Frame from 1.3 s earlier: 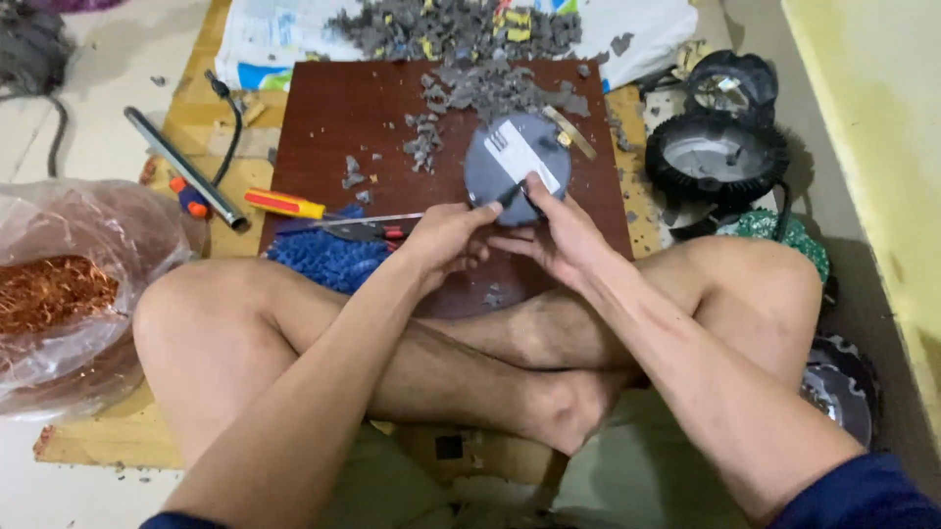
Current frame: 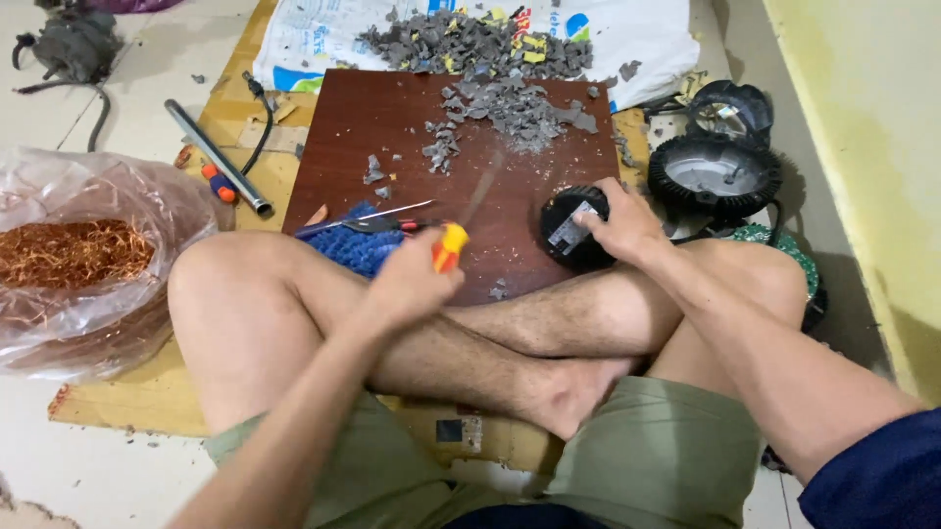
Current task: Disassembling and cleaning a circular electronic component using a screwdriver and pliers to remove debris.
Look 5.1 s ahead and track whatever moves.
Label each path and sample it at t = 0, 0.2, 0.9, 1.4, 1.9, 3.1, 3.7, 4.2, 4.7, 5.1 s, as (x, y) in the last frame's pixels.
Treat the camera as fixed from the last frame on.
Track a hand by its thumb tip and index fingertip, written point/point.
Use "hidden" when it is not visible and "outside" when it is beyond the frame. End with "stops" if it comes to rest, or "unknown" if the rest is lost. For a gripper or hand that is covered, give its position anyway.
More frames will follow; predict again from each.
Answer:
yellow and red screwdriver: (454, 238) (474, 266) (477, 277) (480, 284) (479, 292) (482, 308) (484, 301) stops
left hand: (402, 243)/(396, 229) (446, 278)/(445, 257) (471, 304)/(473, 275) (473, 313)/(469, 277) (483, 312)/(470, 307) (481, 314)/(477, 325) (483, 303)/(464, 313) (487, 299)/(466, 315) (504, 299)/(471, 314) (498, 296)/(468, 309)
right hand: (553, 222)/(572, 198) (564, 222)/(578, 192) (575, 224)/(579, 195) (568, 227)/(565, 194) (569, 233)/(563, 199) stops

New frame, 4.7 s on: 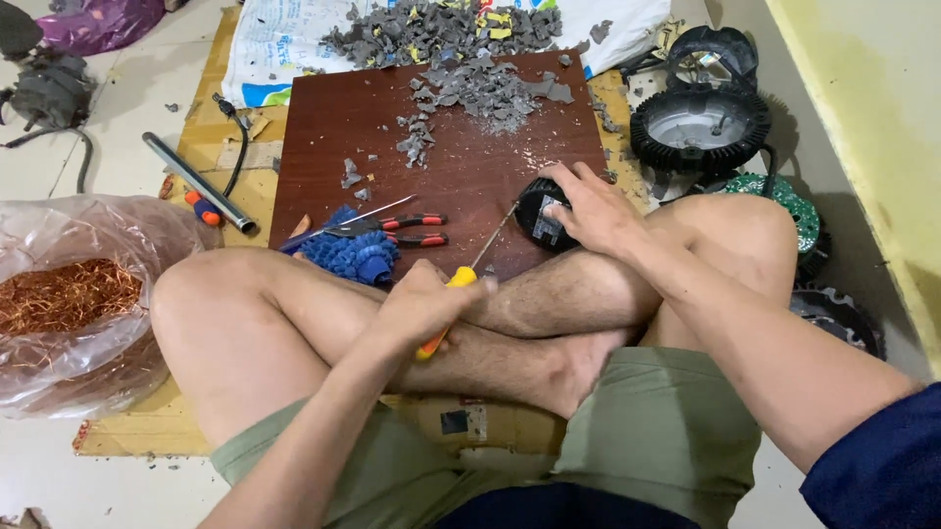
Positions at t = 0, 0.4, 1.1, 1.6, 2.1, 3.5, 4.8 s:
left hand: (484, 283)/(457, 302) (479, 280)/(454, 297) (457, 270)/(457, 295) (465, 271)/(454, 290) (485, 291)/(440, 293) (457, 280)/(437, 269) (449, 285)/(426, 289)

